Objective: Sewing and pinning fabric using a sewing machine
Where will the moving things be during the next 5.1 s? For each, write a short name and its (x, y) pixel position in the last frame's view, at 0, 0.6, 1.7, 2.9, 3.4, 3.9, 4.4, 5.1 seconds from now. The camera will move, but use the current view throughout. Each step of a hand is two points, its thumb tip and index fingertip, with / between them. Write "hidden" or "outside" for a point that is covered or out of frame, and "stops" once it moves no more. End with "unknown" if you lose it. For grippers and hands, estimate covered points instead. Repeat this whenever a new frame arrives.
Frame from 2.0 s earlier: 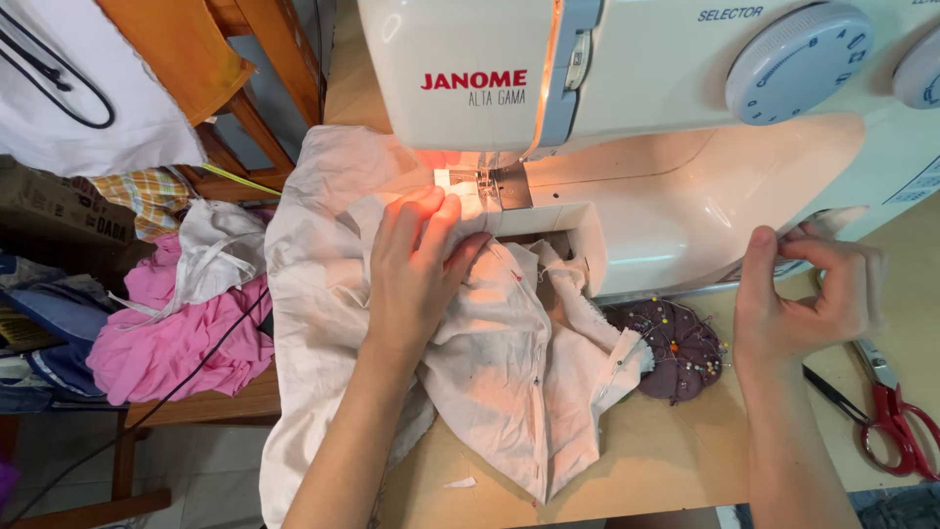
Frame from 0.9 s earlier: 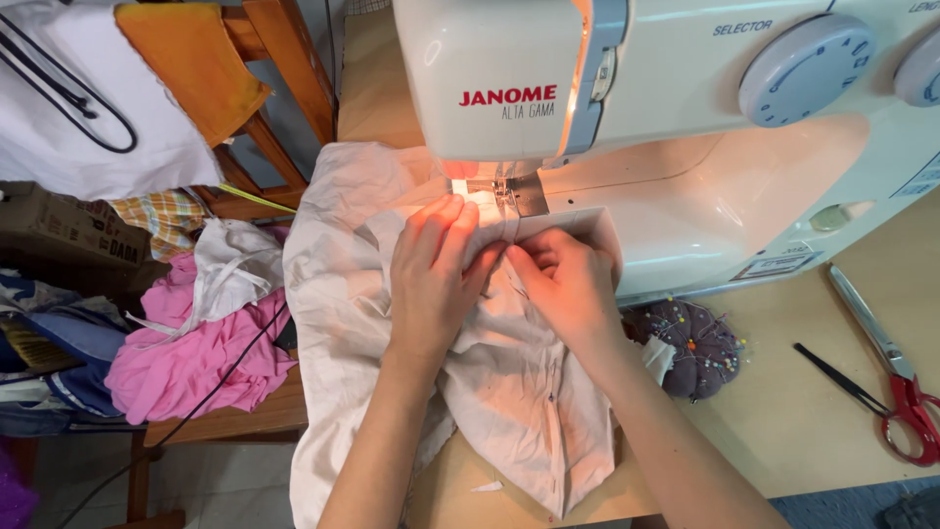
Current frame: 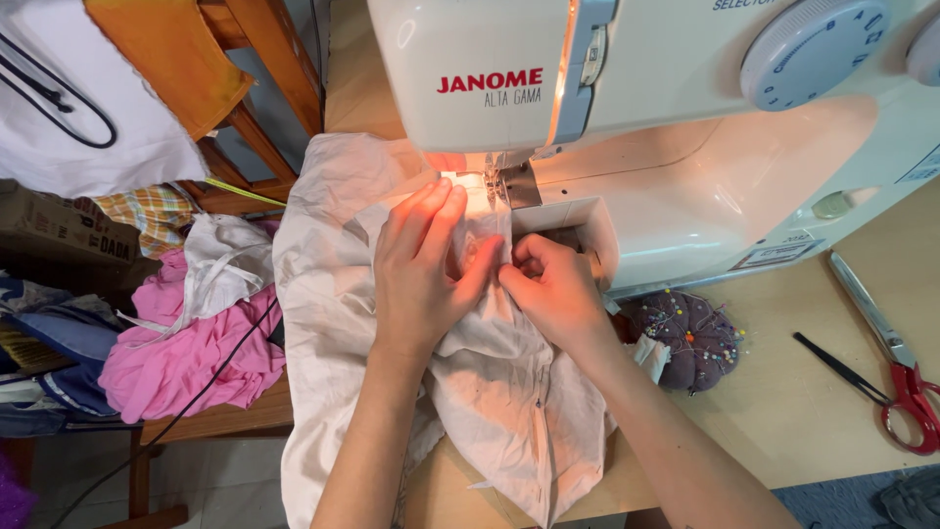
left hand: (499, 235)/(463, 191) (496, 234)/(460, 186) (484, 239)/(475, 211) (458, 251)/(470, 207) (503, 246)/(468, 209) (506, 239)/(464, 214) stops
right hand: (507, 268)/(508, 270) (496, 271)/(504, 280) (497, 253)/(505, 257) (515, 294)/(535, 288) (510, 299)/(533, 274) (497, 296)/(500, 285) (514, 289)/(505, 289) (495, 291)/(513, 292)

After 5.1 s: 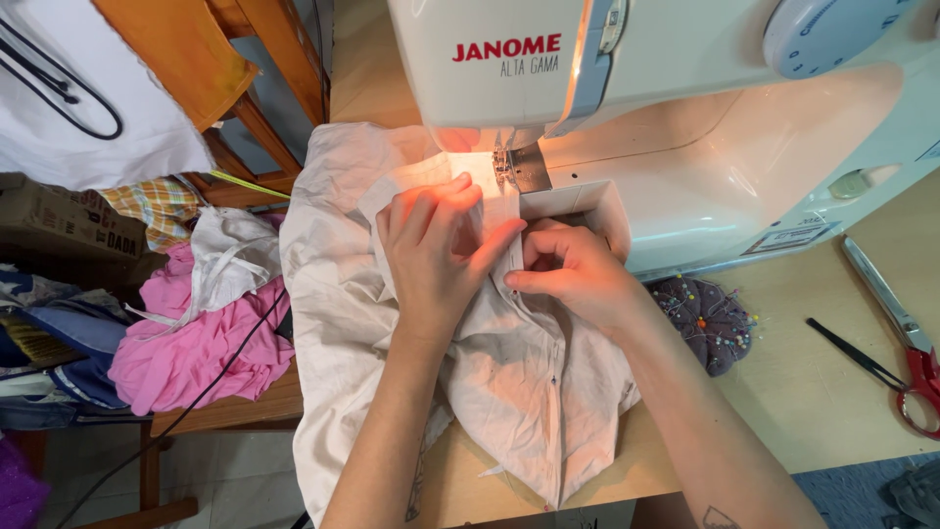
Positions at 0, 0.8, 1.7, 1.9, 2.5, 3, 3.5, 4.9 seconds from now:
left hand: (520, 222)/(477, 194) (525, 211)/(477, 186) (520, 206)/(477, 177) (497, 211)/(491, 196) (517, 223)/(482, 189) (518, 218)/(484, 186) (510, 213)/(485, 182) (448, 235)/(462, 194)
right hand: (505, 276)/(523, 277) (508, 270)/(529, 281) (511, 259)/(522, 268) (507, 261)/(523, 270) (505, 266)/(528, 274) (509, 265)/(524, 271) (508, 261)/(528, 271) (524, 252)/(510, 246)

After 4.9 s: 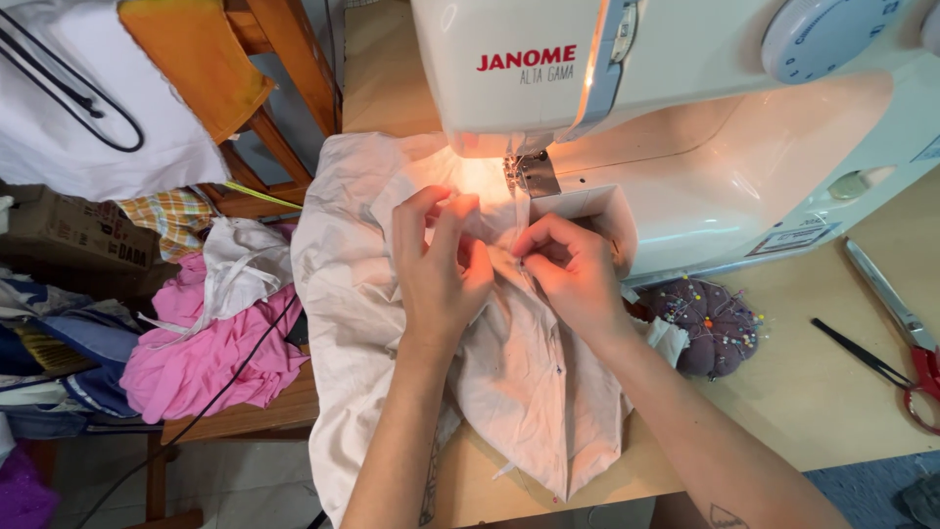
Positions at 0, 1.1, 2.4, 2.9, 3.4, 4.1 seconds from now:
left hand: (457, 241)/(470, 201) (506, 224)/(498, 195) (533, 226)/(499, 189) (529, 224)/(498, 181) (505, 217)/(493, 178) (506, 222)/(493, 179)
right hand: (530, 258)/(517, 251) (526, 271)/(532, 271) (527, 266)/(529, 264) (528, 268)/(531, 255) (524, 263)/(529, 250) (527, 251)/(549, 237)

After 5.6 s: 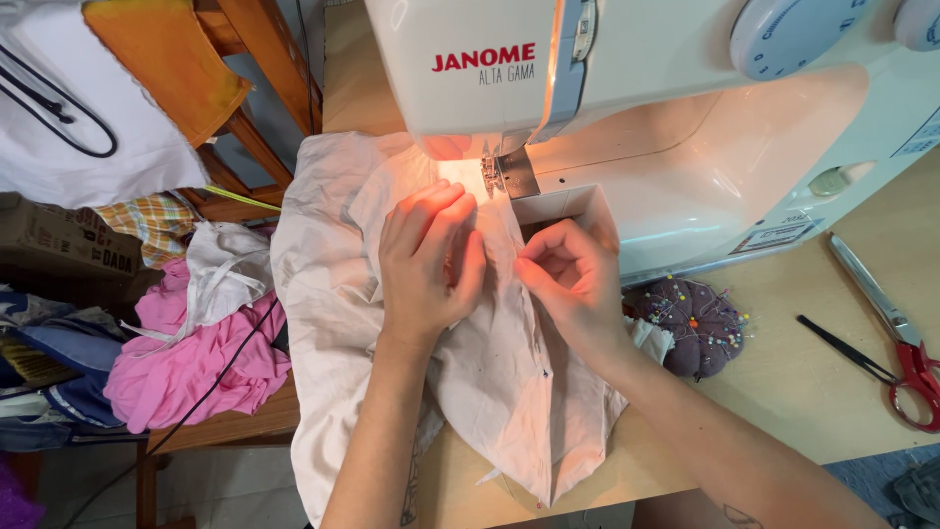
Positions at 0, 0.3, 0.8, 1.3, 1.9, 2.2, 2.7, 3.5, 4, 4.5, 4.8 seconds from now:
cream fabric garment: (461, 323) (460, 324) (460, 325) (457, 320) (454, 318) (454, 318) (460, 320) (463, 328) (481, 326) (473, 330) (463, 335)
sewing pin: hidden hidden (510, 266) (510, 266) (510, 266) (512, 256) (512, 248) (563, 252) (667, 295) hidden hidden
left hand: (477, 232)/(475, 204) (478, 231)/(473, 204) (475, 226)/(472, 196) (464, 220)/(466, 182) (434, 232)/(460, 197) (426, 223)/(453, 189) (459, 247)/(495, 212) (522, 262)/(497, 218) (534, 271)/(504, 216) (494, 250)/(502, 217) (492, 258)/(494, 219)
right hand: (519, 258)/(524, 256) (514, 267)/(519, 264) (514, 266)/(520, 266) (507, 265)/(514, 260) (514, 256)/(521, 254) (516, 253)/(523, 252) (515, 251)/(521, 247) (576, 250)/(579, 264) (671, 294)/(710, 316) (591, 260)/(617, 268) (520, 321)/(536, 275)

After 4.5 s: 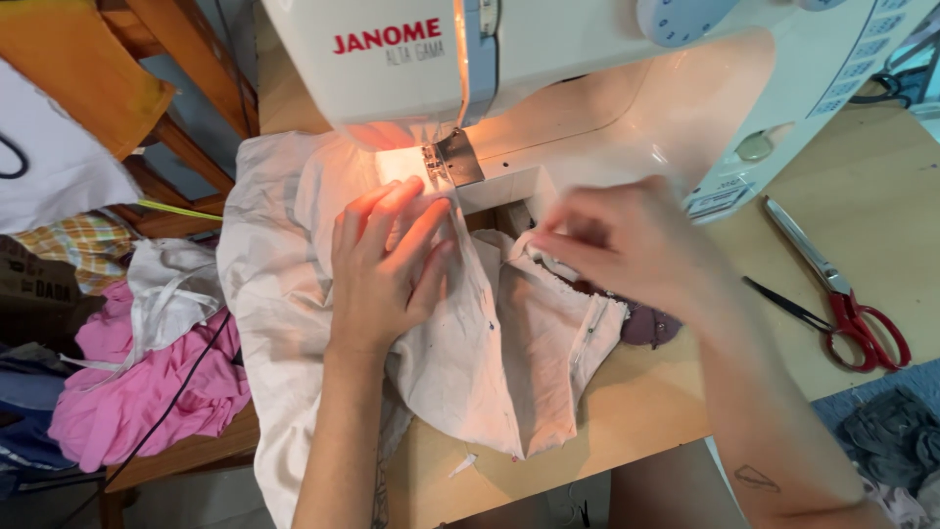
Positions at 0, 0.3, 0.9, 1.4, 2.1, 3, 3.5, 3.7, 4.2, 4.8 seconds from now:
cream fabric garment: (426, 323) (420, 331) (401, 310) (402, 307) (413, 308) stops
left hand: (439, 241)/(444, 206) (440, 249)/(438, 210) (414, 277)/(370, 189) (424, 238)/(388, 201) (452, 225)/(410, 188) (468, 255)/(420, 192) (462, 247)/(444, 226) (456, 246)/(443, 222) (461, 250)/(446, 218) (465, 246)/(406, 172)
right hand: (535, 242)/(561, 247) (477, 310)/(488, 262) (455, 319)/(463, 297) (456, 317)/(465, 300) (456, 320)/(447, 260) (455, 309)/(454, 258) (453, 306)/(450, 255) (452, 307)/(446, 255) (452, 306)/(443, 252) (450, 302)/(450, 259)

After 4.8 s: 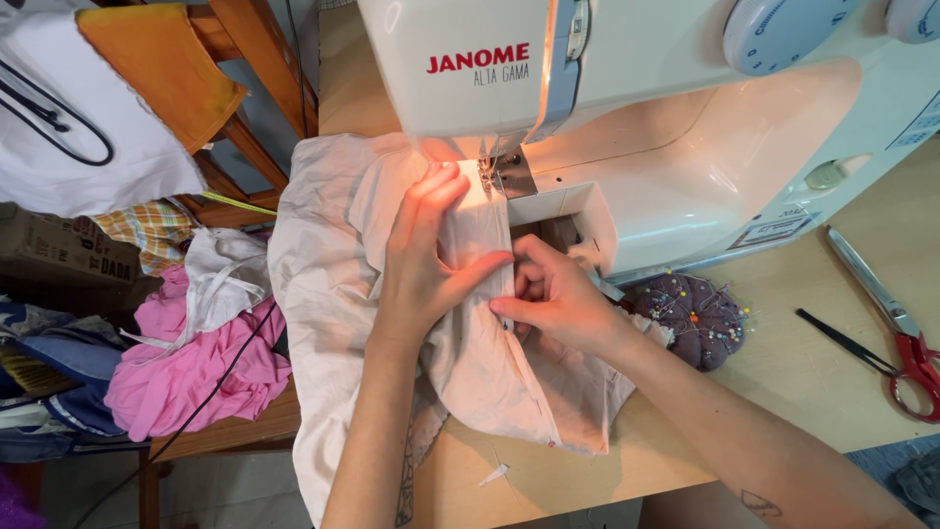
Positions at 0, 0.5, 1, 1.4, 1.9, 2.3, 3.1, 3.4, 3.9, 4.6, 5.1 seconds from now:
cream fabric garment: (457, 314) (452, 310) (454, 306) (461, 311) (459, 308) (456, 309) (451, 303) (434, 293) stops
left hand: (516, 257)/(466, 182) (515, 251)/(465, 176) (512, 237)/(460, 167) (507, 242)/(473, 206) (469, 226)/(470, 201) (471, 233)/(470, 194) (433, 262)/(458, 181) (413, 252)/(447, 202) (407, 233)/(422, 196) (412, 223)/(419, 197) (415, 221)/(423, 196)
right hand: (494, 310)/(496, 268) (493, 302)/(497, 271) (501, 288)/(506, 266) (501, 287)/(514, 280) (503, 280)/(503, 245) (511, 266)/(505, 237) (507, 279)/(499, 237) (500, 289)/(498, 242) (505, 282)/(495, 235) (505, 287)/(502, 276) (501, 287)/(499, 270)

